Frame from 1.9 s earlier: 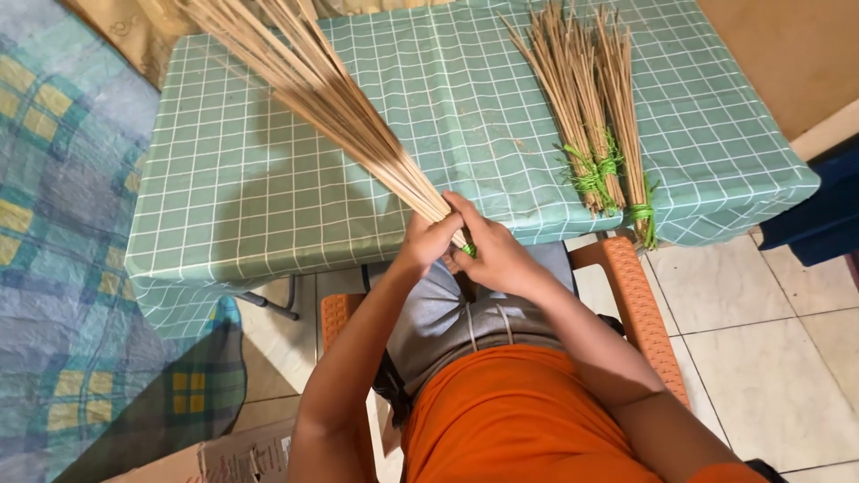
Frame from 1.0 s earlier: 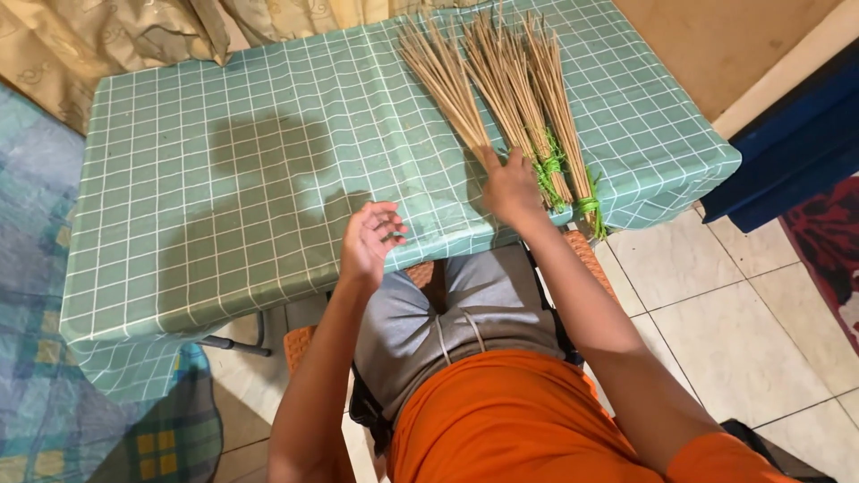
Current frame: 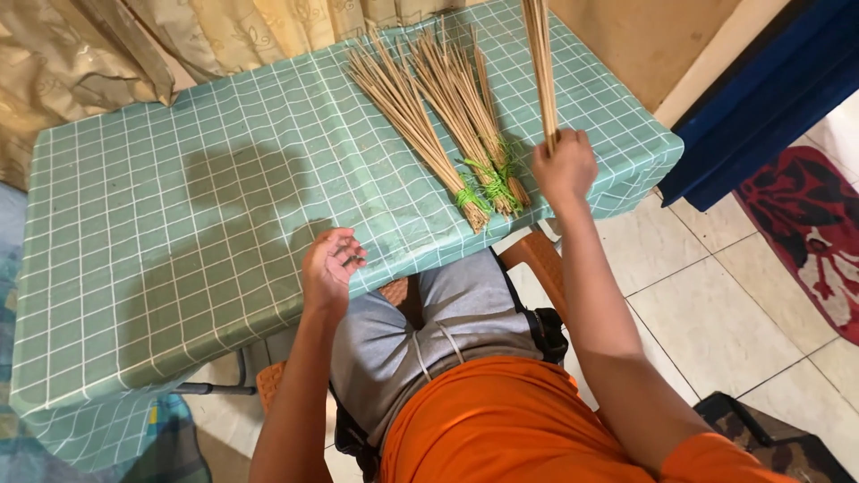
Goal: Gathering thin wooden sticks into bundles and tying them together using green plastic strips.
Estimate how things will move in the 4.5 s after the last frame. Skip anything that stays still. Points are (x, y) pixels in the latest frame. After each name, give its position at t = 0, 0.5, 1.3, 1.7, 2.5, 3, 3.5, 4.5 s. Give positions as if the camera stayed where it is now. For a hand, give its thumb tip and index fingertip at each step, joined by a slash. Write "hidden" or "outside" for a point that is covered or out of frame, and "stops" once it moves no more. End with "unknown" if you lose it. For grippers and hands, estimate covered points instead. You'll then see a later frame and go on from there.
bundle of thin wooden sticks: (542, 67) (225, 195) (232, 289) (228, 290) (223, 284) (223, 296) (224, 281) (217, 281)
green plastic strip: (513, 227) (460, 250) (393, 236) (407, 248) (418, 242) (386, 218) (420, 249) (434, 246)
left hand: (331, 235)/(348, 231) (359, 239)/(353, 222) (357, 235)/(357, 229) (371, 243)/(373, 237) (357, 237)/(361, 233) (321, 229)/(327, 224) (346, 244)/(353, 242) (348, 247)/(350, 246)
right hand: (542, 149)/(555, 145) (391, 237)/(390, 219) (419, 235)/(416, 222) (433, 234)/(429, 233) (445, 234)/(443, 239) (440, 218)/(439, 222) (435, 250)/(427, 231) (433, 257)/(423, 234)

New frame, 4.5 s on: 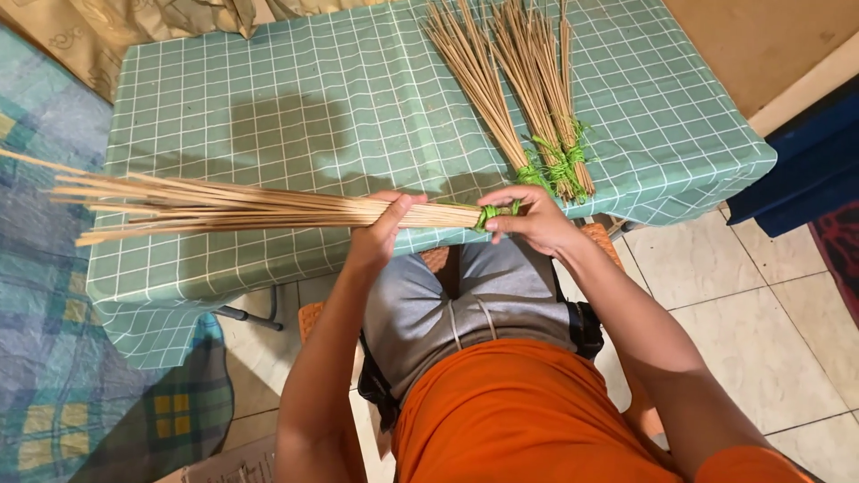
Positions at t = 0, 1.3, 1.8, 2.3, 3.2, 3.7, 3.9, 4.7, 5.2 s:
bundle of thin wooden sticks: (485, 91) (485, 91) (485, 91) (485, 91) (491, 98) (496, 75) (488, 64) (298, 215) (290, 231)
bundle of thin wooden sticks: (282, 208) (340, 188) (332, 176) (285, 152) (450, 113) stops
green plastic strip: (494, 213) (672, 79) (613, 100) (589, 110) stops
green plastic strip: (529, 174) (529, 174) (529, 174) (529, 174) hidden hidden hidden (459, 182) (462, 181)
left hand: (406, 200)/(408, 200) (388, 196)/(383, 195) (407, 194)/(402, 196) (409, 188)/(401, 192) (386, 186)/(376, 171) (390, 187)/(391, 184) (400, 190)/(400, 189) (386, 182)/(388, 180) (403, 184)/(402, 181)
right hand: (489, 226)/(482, 201) (646, 62)/(660, 52) (582, 113)/(593, 92) (416, 240)/(401, 197) (504, 152)/(523, 146) (523, 141)/(543, 132) (520, 141)/(536, 128) (458, 189)/(466, 172) (483, 181)/(476, 179)

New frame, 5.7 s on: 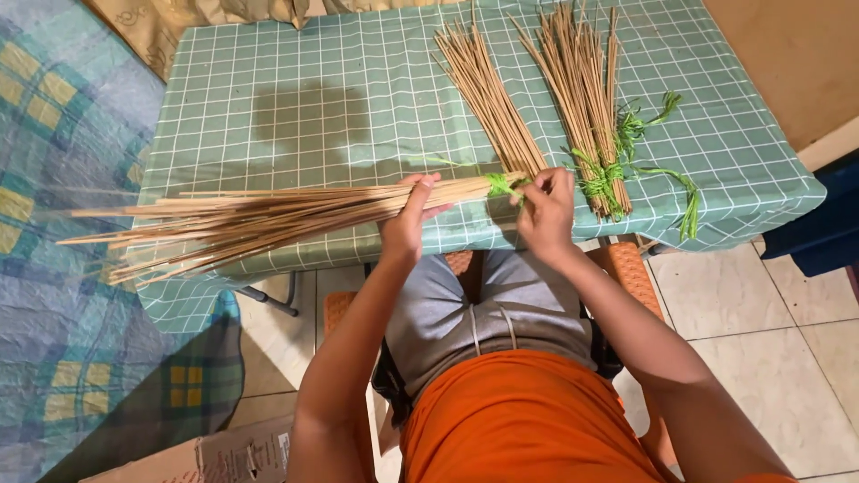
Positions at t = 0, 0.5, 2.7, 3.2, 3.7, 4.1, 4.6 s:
bundle of thin wooden sticks: (322, 215) (320, 195) (293, 220) (310, 213) (314, 209) stops
green plastic strip: (501, 185) (499, 192) (474, 169) (479, 175) (490, 199) (488, 209) (522, 169)
left hand: (429, 181)/(429, 179) (422, 175)/(421, 174) (407, 172)/(404, 172) (404, 179)/(402, 173) (409, 187)/(410, 184) (414, 193)/(413, 190) (389, 178)/(389, 177)
right hand: (527, 194)/(521, 202) (521, 196)/(527, 211) (407, 399)/(434, 394) (489, 266)/(493, 275) (508, 196)/(497, 184) (503, 198)/(489, 191) (559, 163)/(560, 145)

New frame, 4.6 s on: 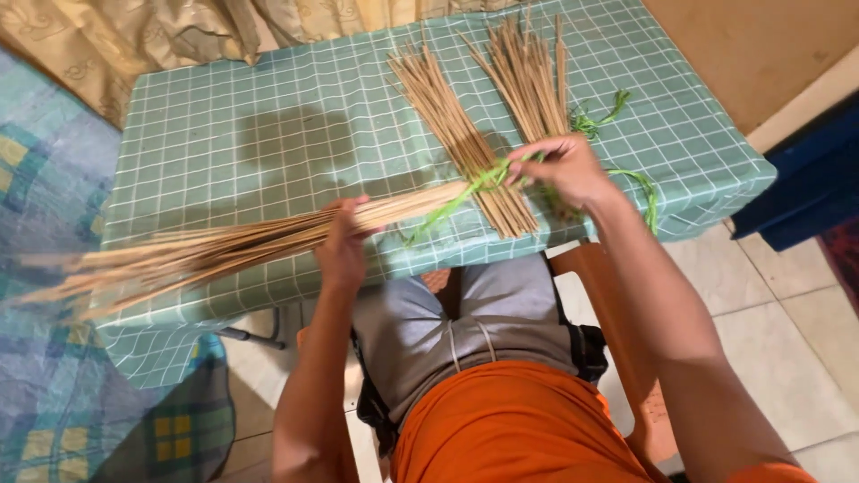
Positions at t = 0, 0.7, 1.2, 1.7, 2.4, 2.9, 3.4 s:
bundle of thin wooden sticks: (275, 239) (276, 239) (267, 210) (405, 97) (454, 127) stops
green plastic strip: (588, 123) (588, 123) (588, 123) (588, 123) (588, 123) (588, 123) (639, 73)
green plastic strip: (481, 182) (612, 103) (607, 97) (607, 97) (607, 97) (607, 97) (611, 86)
left hand: (349, 206)/(349, 205) (359, 210)/(358, 210) (408, 216)/(403, 211) (395, 214)/(384, 188) (394, 215)/(397, 205) (406, 220)/(409, 220) (411, 220)/(418, 223)
right hand: (512, 175)/(510, 157) (591, 138)/(615, 120) (408, 251)/(403, 203) (470, 185)/(477, 146) (500, 173)/(508, 141) (619, 185)/(621, 181) (707, 14)/(699, 4)

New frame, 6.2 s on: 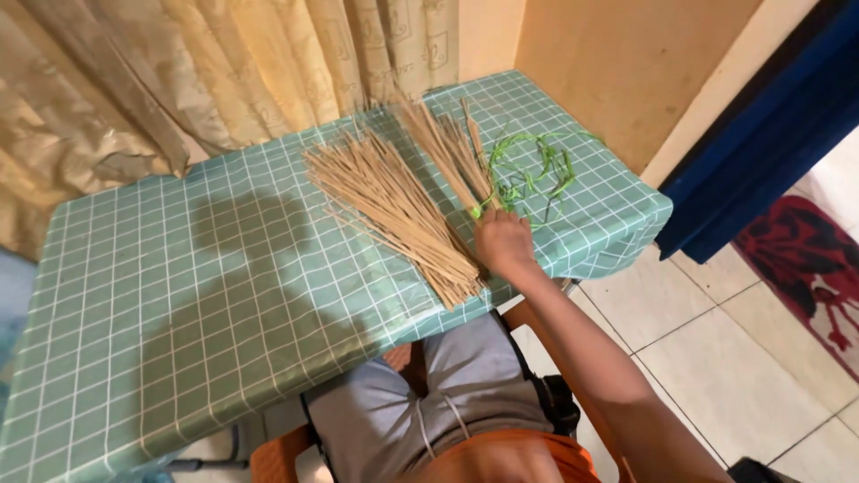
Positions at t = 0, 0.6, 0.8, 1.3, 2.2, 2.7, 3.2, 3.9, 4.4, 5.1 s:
bundle of thin wooden sticks: (444, 161) (294, 295) (267, 342) (257, 359) (256, 363) (253, 361) (252, 358) (247, 354) (239, 373) (236, 360)
green plastic strip: (481, 209) (420, 303) (408, 276) (416, 281) (422, 286) (408, 279) (399, 270) (436, 326) (432, 305) (446, 283)
left hand: (475, 450)/(512, 463) (374, 272)/(390, 273) (353, 279)/(356, 282) (372, 294)/(370, 289) (352, 297)/(357, 296) (333, 294)/(342, 294) (325, 292)/(331, 292) (370, 318)/(373, 317) (367, 320)/(371, 319) (339, 304)/(342, 302)
right hand: (477, 229)/(490, 219) (421, 300)/(423, 282) (410, 287)/(410, 262) (432, 283)/(428, 271) (440, 290)/(438, 294) (432, 319)/(417, 309) (425, 356)/(395, 315) (452, 306)/(434, 308) (444, 289)/(431, 289) (449, 283)/(440, 265)

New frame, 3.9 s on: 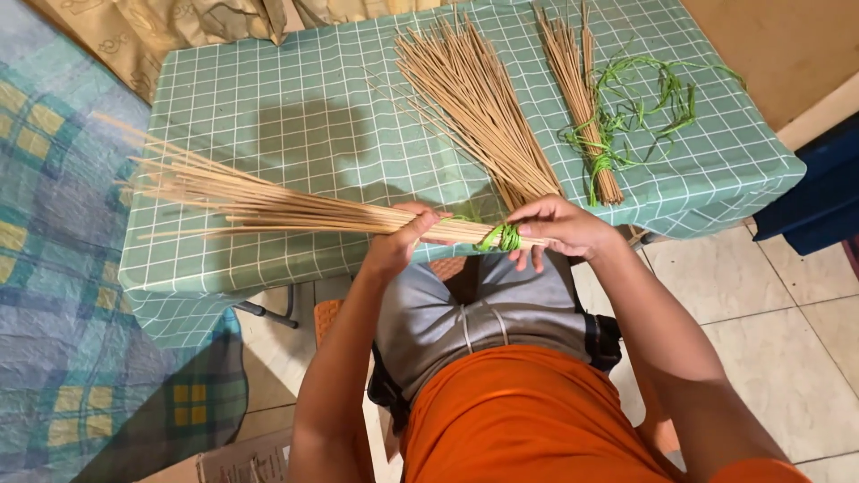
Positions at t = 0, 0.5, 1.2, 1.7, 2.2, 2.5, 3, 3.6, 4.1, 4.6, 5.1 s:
bundle of thin wooden sticks: (329, 215) (320, 230) (317, 221) (297, 228) (317, 219) (317, 230) (306, 233) (319, 227) (325, 225) (324, 228) (310, 222)
green plastic strip: (503, 237) (503, 217) (523, 197) (747, 45) (706, 63) stops
left hand: (440, 215)/(441, 216) (437, 215)/(440, 217) (410, 197)/(412, 197) (391, 205)/(388, 203) (373, 202)/(378, 204) (392, 209)/(393, 208) (379, 197)/(385, 201) (382, 198)/(389, 199) (392, 202)/(399, 201) (391, 201)/(399, 202) (421, 204)/(426, 209)
right hand: (521, 224)/(502, 222) (516, 206)/(502, 205) (522, 201)/(517, 181) (716, 35)/(731, 25) (679, 74)/(698, 41) (560, 129)/(545, 100) (584, 121)/(580, 114) (677, 74)/(711, 41) (584, 140)/(581, 148) (652, 118)/(685, 86) (475, 228)/(480, 189)

